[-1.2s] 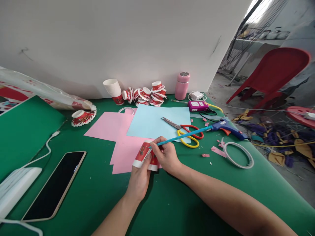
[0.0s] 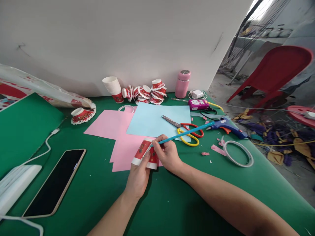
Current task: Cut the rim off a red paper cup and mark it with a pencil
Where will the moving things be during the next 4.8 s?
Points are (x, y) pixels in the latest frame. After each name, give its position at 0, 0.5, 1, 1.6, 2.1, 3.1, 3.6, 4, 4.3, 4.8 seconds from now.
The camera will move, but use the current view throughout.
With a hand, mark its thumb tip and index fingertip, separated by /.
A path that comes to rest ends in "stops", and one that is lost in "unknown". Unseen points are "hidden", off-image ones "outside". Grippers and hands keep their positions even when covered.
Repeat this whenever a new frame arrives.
blue pencil: (183, 134) (184, 134) (183, 134) (184, 134) (183, 134) (183, 134) (184, 133) (177, 165) (175, 168) (179, 165)
right hand: (153, 141)/(155, 148) (153, 141)/(154, 147) (154, 142)/(156, 147) (153, 141)/(154, 147) (154, 141)/(155, 147) (154, 142)/(155, 149) (154, 141)/(157, 147) (161, 134)/(160, 131) (154, 141)/(154, 136) (163, 133)/(158, 129)

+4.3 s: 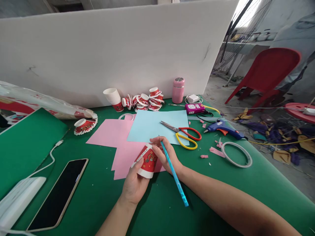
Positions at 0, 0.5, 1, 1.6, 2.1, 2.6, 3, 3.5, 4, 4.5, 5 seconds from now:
blue pencil: (174, 172) (178, 169) (188, 149) (180, 139) stops
left hand: (143, 155)/(146, 149) (142, 155)/(142, 150) (145, 154)/(147, 150) (148, 156)/(149, 150) stops
right hand: (152, 146)/(153, 142) (160, 139)/(156, 135) (155, 142)/(149, 143) (151, 146)/(154, 151) stops

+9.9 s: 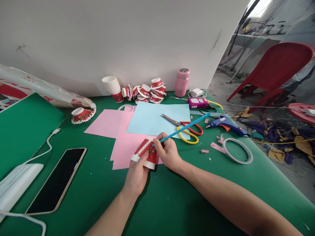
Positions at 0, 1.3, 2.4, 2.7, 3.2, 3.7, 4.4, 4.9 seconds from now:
blue pencil: (181, 130) (185, 154) (183, 132) (183, 132) (181, 132) stops
left hand: (147, 148)/(149, 141) (140, 146)/(142, 143) (150, 148)/(151, 141) stops
right hand: (154, 139)/(156, 145) (164, 128)/(159, 124) (155, 136)/(155, 144) (153, 137)/(154, 144) (153, 138)/(154, 148) (152, 139)/(153, 146) (153, 139)/(154, 146) (154, 140)/(155, 146)

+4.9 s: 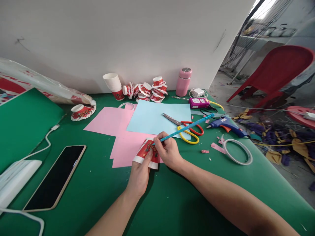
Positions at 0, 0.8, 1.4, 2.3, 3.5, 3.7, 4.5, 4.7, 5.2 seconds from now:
blue pencil: (182, 130) (182, 132) (182, 130) (181, 131) (182, 128) (182, 129) (182, 127) (182, 127) (180, 162)
left hand: (152, 148)/(152, 141) (152, 148)/(151, 140) (152, 149)/(151, 142) (152, 148)/(151, 141) (152, 148)/(151, 141) (152, 148)/(151, 141) (152, 148)/(152, 141) (151, 146)/(151, 141) (143, 146)/(147, 140)
right hand: (155, 139)/(156, 145) (153, 139)/(153, 148) (155, 139)/(156, 145) (153, 138)/(154, 147) (156, 138)/(157, 144) (155, 138)/(156, 145) (155, 139)/(156, 145) (156, 138)/(159, 144) (158, 134)/(157, 131)

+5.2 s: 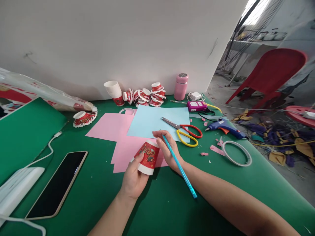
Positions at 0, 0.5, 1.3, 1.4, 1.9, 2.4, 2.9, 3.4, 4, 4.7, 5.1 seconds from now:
blue pencil: (179, 165) (175, 166) (182, 135) (182, 134) (179, 135) stops
left hand: (143, 150)/(146, 144) (147, 151)/(145, 145) (150, 153)/(150, 147) stops
right hand: (157, 138)/(156, 135) (156, 139)/(155, 132) (152, 141)/(154, 146) (153, 141)/(155, 147) (153, 143)/(154, 150) (153, 143)/(154, 150) stops

